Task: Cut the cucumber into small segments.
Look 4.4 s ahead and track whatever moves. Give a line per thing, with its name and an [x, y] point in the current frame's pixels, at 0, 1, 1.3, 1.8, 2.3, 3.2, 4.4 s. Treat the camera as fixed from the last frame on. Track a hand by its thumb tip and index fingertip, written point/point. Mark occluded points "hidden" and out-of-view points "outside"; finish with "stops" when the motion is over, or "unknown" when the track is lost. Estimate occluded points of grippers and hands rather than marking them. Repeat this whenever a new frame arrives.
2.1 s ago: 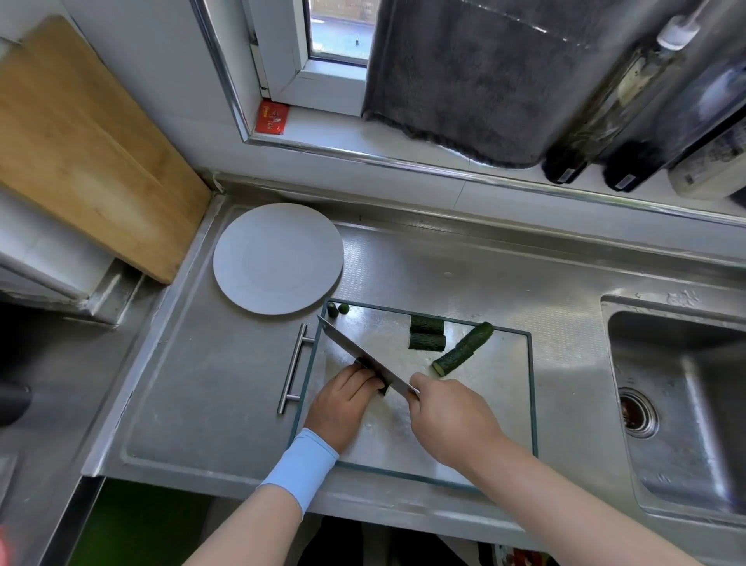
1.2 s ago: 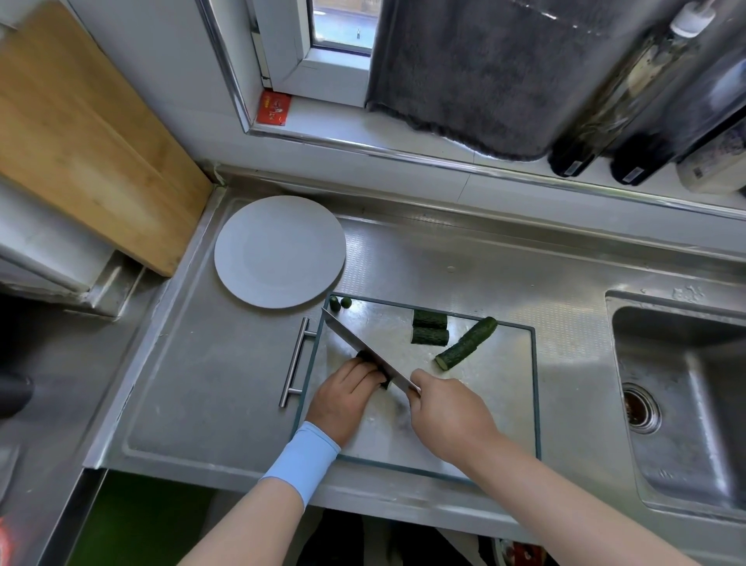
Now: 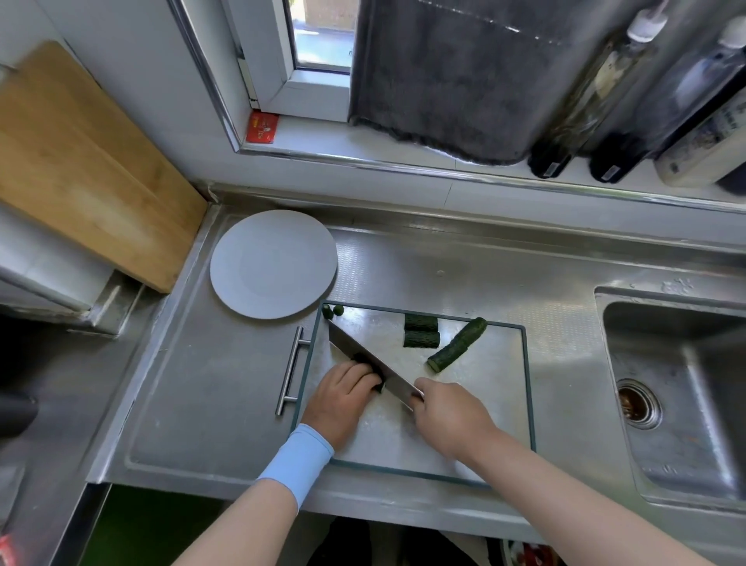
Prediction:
steel kitchen cleaver: [379, 369] [401, 352] [384, 366] [465, 304] [455, 296] [453, 302] [388, 352]
tapered cucumber half: hidden [388, 337] [382, 343] [358, 308] [389, 319] [383, 320] [383, 320]
tapered cucumber half: [372, 377] [353, 363] [353, 363] [353, 363] [353, 363] [392, 336] [386, 336]
straight dark green cucumber piece: [444, 357] [444, 357] [444, 357] [444, 357] [444, 357] [444, 357] [367, 373]
left hand: [373, 386]/[376, 378] [358, 306]/[362, 300] [379, 345]/[382, 340] [355, 312]/[357, 302] [392, 317]/[395, 296] [381, 339]/[391, 326] [353, 384]/[367, 376]
right hand: [417, 394]/[424, 410] [441, 365]/[430, 356] [447, 379]/[436, 371] [502, 329]/[509, 348] [484, 335]/[491, 353] [479, 336]/[484, 356] [436, 373]/[439, 393]

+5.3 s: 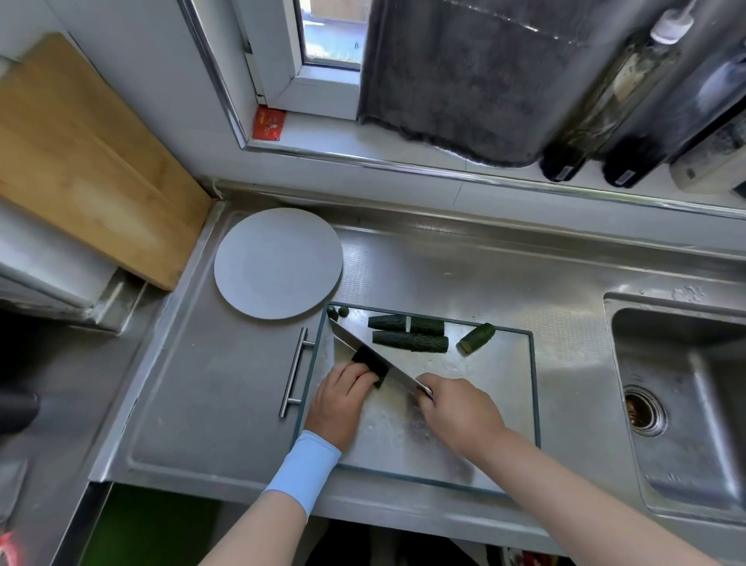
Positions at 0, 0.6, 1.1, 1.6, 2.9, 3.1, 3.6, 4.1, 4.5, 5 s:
steel kitchen cleaver: [385, 366] [369, 361] [374, 365] [369, 362] [370, 363] [373, 366] [407, 325] [459, 309] [458, 310] [413, 307]
straight dark green cucumber piece: [371, 364] [367, 371] [368, 371] [368, 371] [368, 371] [369, 372] [381, 378] [441, 370] [431, 366] [431, 366]
straight cucumber half: hidden hidden hidden hidden [375, 360] [379, 355] [380, 356] [380, 356] [385, 370] [342, 354]
left hand: [365, 392]/[373, 374] [367, 383]/[374, 372] [367, 383]/[374, 372] [368, 381]/[374, 373] [364, 381]/[372, 374] [364, 383]/[372, 374] [375, 383]/[384, 372] [437, 379]/[433, 375] [381, 374]/[391, 354] [344, 359]/[341, 334]
right hand: [425, 388]/[417, 396] [409, 384]/[405, 395] [417, 387]/[413, 400] [411, 384]/[412, 397] [405, 388]/[408, 397] [410, 389]/[413, 399] [438, 353]/[441, 375] [490, 340]/[486, 357] [486, 339]/[486, 358] [444, 332]/[449, 358]

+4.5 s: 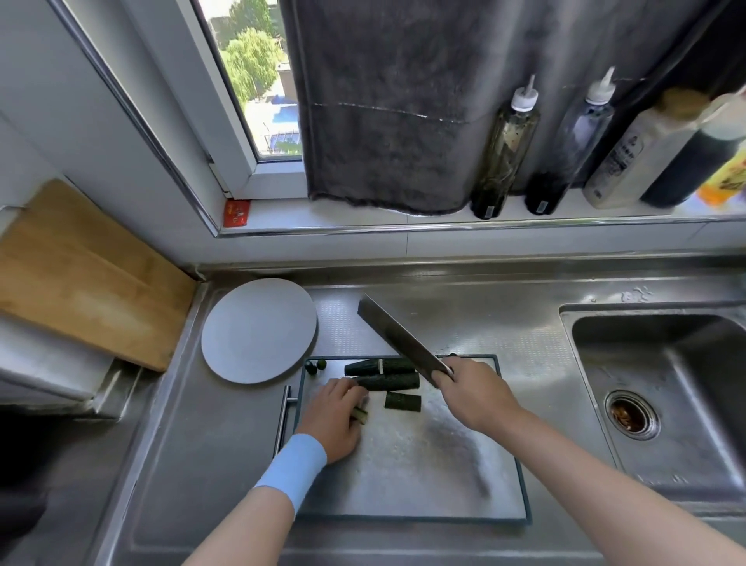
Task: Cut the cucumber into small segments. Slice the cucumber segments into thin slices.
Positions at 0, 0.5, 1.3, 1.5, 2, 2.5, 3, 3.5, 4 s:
steel kitchen cleaver: [409, 347] [369, 350] [406, 341] [406, 342] [380, 345] [462, 331] [439, 346] [396, 403] [396, 420]
straight dark green cucumber piece: [403, 401] [403, 401] [405, 405] [377, 416] [328, 390] [322, 398] stops
straight cucumber half: [358, 413] [319, 404] [309, 397] stops
cucumber end piece: hidden hidden hidden hidden hidden [448, 365] [418, 406] [381, 426] [378, 416]
left hand: [358, 418]/[366, 397] [322, 409]/[318, 386] [397, 427]/[404, 417] [368, 435]/[376, 420] [335, 395]/[331, 390] [451, 368]/[443, 360] [406, 412]/[420, 397] [374, 450]/[381, 432] [373, 441]/[378, 429]
right hand: [438, 369]/[441, 386] [399, 369]/[406, 391] [437, 369]/[440, 387] [439, 369]/[444, 390] [411, 369]/[421, 389] [491, 359]/[497, 380] [473, 371]/[481, 390] [437, 418]/[449, 438] [435, 437]/[438, 452]

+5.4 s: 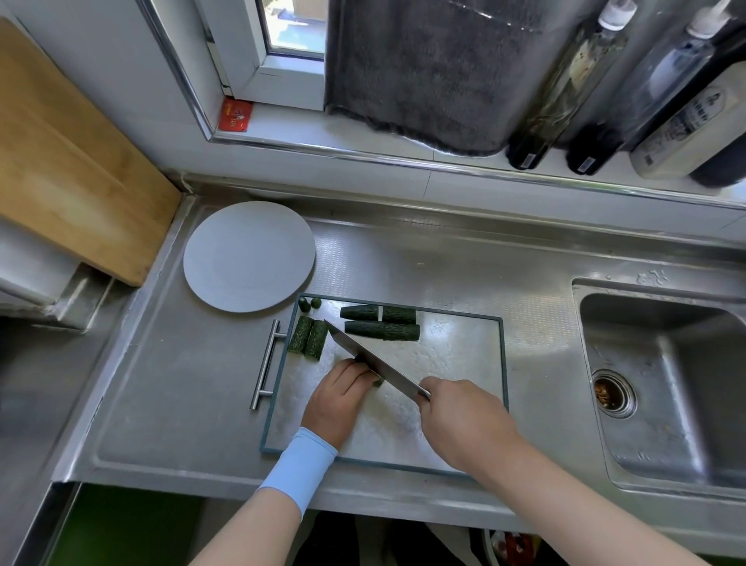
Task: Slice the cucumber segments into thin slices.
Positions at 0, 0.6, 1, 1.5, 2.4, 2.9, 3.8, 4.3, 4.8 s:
steel kitchen cleaver: [382, 369] [380, 367] [380, 368] [370, 362] [394, 330] [410, 320] [434, 370] [434, 394] [398, 408]
cucumber end piece: [369, 372] [369, 372] [369, 372] [370, 372] [356, 361] [350, 355] [341, 344] stops
cucumber end half: hidden hidden hidden hidden [385, 366] [385, 366] [389, 388] [399, 409] [386, 409]
left hand: [368, 379]/[372, 374] [368, 382]/[374, 373] [366, 382]/[372, 373] [365, 382]/[372, 373] [351, 373]/[356, 357] [355, 363]/[374, 347] [390, 386]/[397, 368] [400, 413]/[400, 396] [386, 434]/[387, 428]
right hand: [423, 387]/[428, 405] [429, 394]/[422, 399] [435, 397]/[426, 402] [408, 387]/[410, 400] [428, 358]/[433, 381] [444, 352]/[454, 378] [471, 397]/[483, 423] [472, 412]/[462, 423] [445, 424]/[431, 431]

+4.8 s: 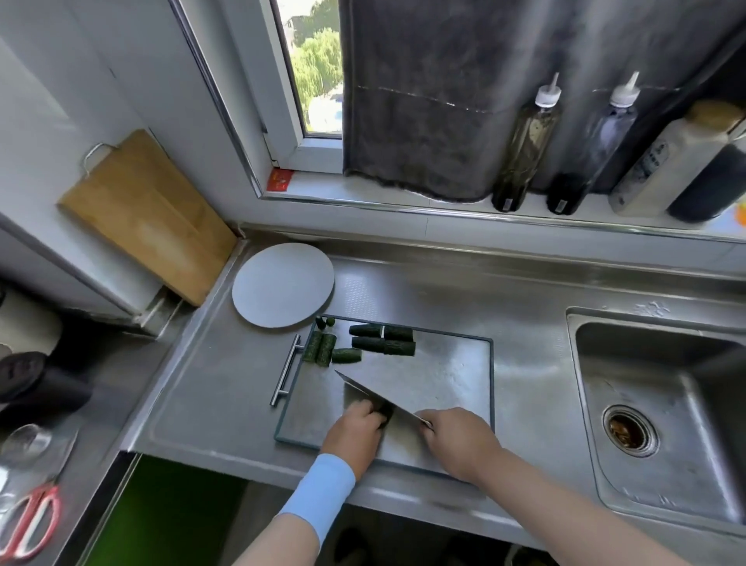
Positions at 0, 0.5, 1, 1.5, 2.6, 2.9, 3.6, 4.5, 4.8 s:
right hand: [423, 420]/[413, 428] [426, 426]/[417, 435] [426, 429]/[419, 434] [428, 431]/[417, 432] [424, 430]/[416, 432] [415, 423]/[406, 420] [423, 431]/[413, 430] [420, 435]/[412, 427] [413, 427]/[408, 427]

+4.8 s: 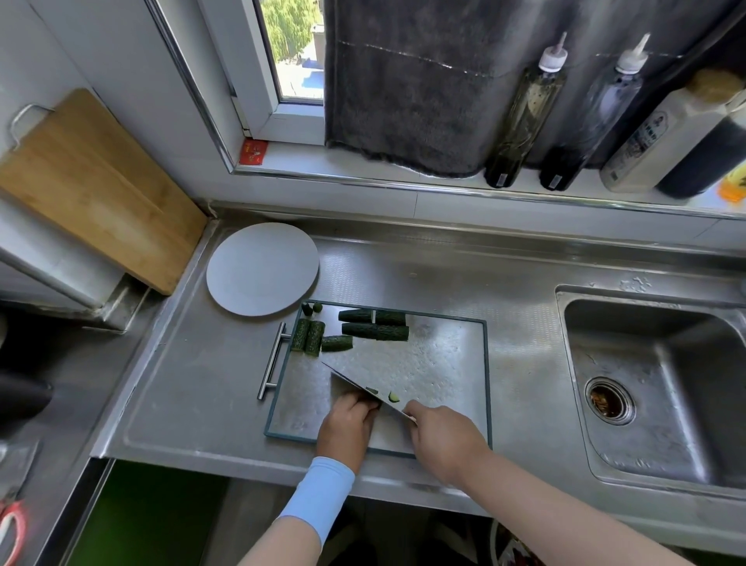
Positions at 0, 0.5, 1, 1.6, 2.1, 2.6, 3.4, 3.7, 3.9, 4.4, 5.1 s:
steel kitchen cleaver: [373, 396] [372, 400] [374, 400] [368, 397] [374, 400] [369, 398] [365, 396] [365, 398] [366, 400] [363, 398] [357, 394]
right hand: [413, 416]/[407, 414] [411, 422]/[404, 419] [413, 420]/[410, 426] [406, 418]/[399, 416] [413, 421]/[411, 429] [407, 420]/[401, 422] [405, 421]/[397, 419] [402, 418]/[395, 419] [405, 421]/[399, 426] [400, 419]/[395, 424] [394, 415]/[389, 418]

